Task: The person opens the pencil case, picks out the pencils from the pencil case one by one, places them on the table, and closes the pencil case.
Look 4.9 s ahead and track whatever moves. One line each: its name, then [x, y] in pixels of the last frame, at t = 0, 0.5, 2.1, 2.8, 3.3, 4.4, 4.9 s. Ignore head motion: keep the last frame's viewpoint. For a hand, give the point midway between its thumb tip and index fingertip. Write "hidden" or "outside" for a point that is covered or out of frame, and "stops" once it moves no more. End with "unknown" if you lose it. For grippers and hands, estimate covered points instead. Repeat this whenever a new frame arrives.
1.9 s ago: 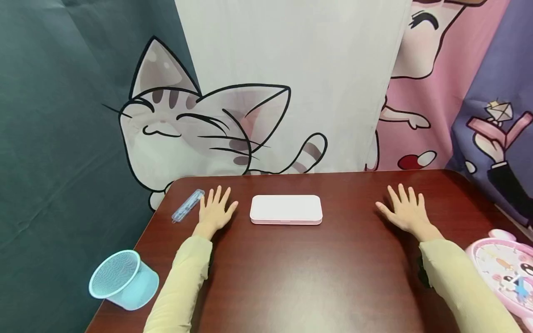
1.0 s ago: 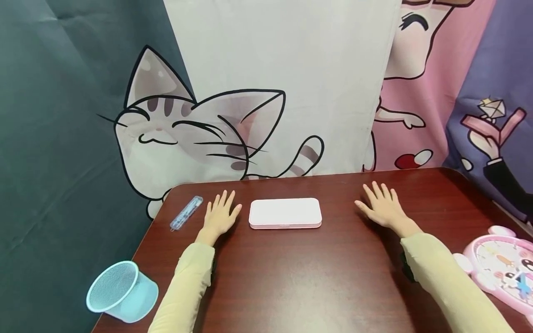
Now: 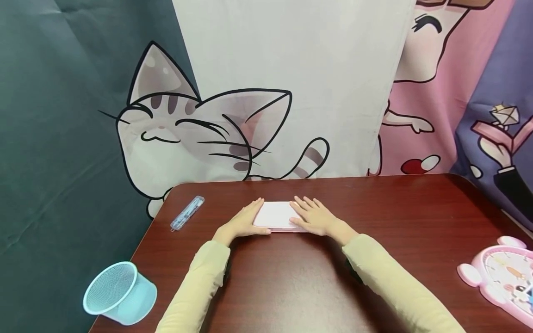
dark blue patterned pencil: hidden hidden hidden hidden hidden [295, 203] [338, 195]
left hand: [266, 214] [264, 216] [263, 217] [259, 201] [260, 204] [260, 211] unknown
right hand: [291, 211] [287, 218] [308, 219] [319, 179] [310, 206] [319, 202] [360, 197]

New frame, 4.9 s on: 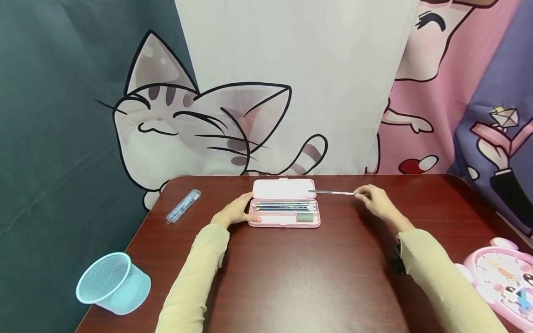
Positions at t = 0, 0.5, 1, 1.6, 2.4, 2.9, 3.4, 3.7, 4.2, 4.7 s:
dark blue patterned pencil: [335, 192] [356, 200] [352, 199] stops
dark blue pencil: hidden hidden hidden hidden hidden [277, 203] [282, 199] [297, 192] [330, 189] [351, 201]
right hand: [357, 195] [378, 204] [375, 202] [374, 199] [300, 208] [299, 210] [307, 203] [317, 196] [350, 194] [376, 204]

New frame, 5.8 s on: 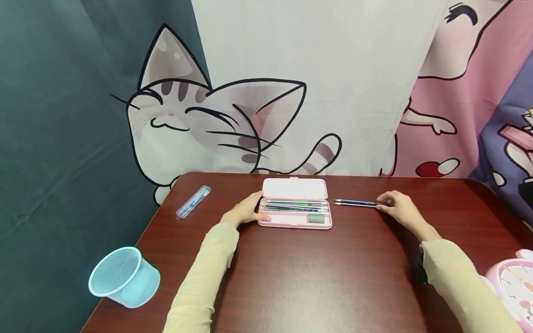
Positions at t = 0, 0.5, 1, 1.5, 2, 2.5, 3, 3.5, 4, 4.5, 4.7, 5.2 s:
teal striped pencil: hidden hidden [289, 203] [296, 202] [337, 195] [363, 205] [364, 206] [371, 209] stops
light teal pencil: hidden hidden hidden hidden hidden hidden hidden hidden hidden [300, 200] [301, 201] [326, 198]
right hand: [378, 205] [334, 202] [315, 209] [321, 204] [360, 202] [388, 209] [389, 211] [356, 203] [317, 204] [313, 205] [314, 204] [345, 199]

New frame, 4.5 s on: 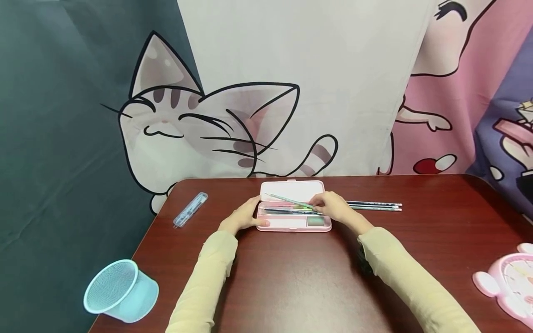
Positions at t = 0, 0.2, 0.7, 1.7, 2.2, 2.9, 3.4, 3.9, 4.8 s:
light teal pencil: [296, 203] [296, 203] [322, 199] [363, 210] [368, 210] stops
blue striped pencil: hidden hidden hidden hidden hidden [294, 208] [299, 205] [335, 202] [366, 211]
right hand: [312, 208] [312, 206] [344, 200] [386, 212] [332, 207] [312, 216] [322, 207] [355, 205] [391, 215]

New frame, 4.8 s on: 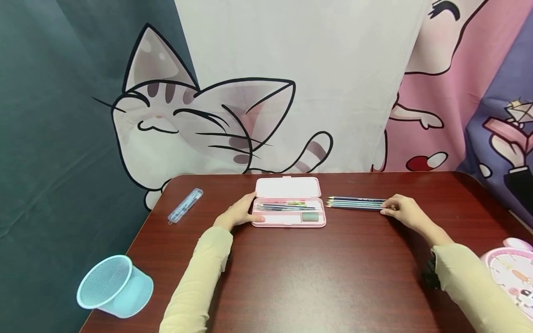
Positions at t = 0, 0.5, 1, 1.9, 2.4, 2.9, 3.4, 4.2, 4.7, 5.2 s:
teal striped pencil: hidden hidden hidden [287, 206] [292, 205] [324, 199] [352, 203] [360, 211] stops
right hand: [384, 211] [379, 207] [332, 202] [307, 212] [314, 206] [338, 204] [372, 208] [372, 209] [318, 205] [305, 210]

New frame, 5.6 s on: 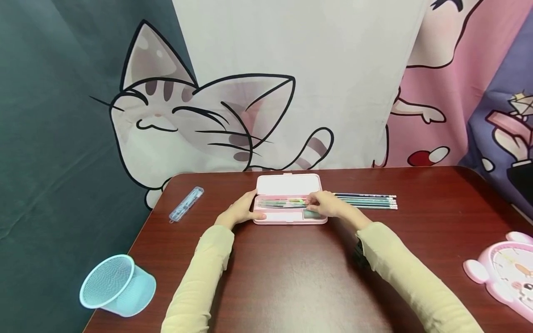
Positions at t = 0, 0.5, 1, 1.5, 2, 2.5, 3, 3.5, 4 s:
dark blue striped pencil: [290, 205] [302, 202] [333, 200] [362, 206] [366, 212] [371, 213] stops
right hand: [307, 208] [321, 200] [349, 200] [383, 207] [386, 213] [357, 201] [322, 194] [322, 185] [324, 181]

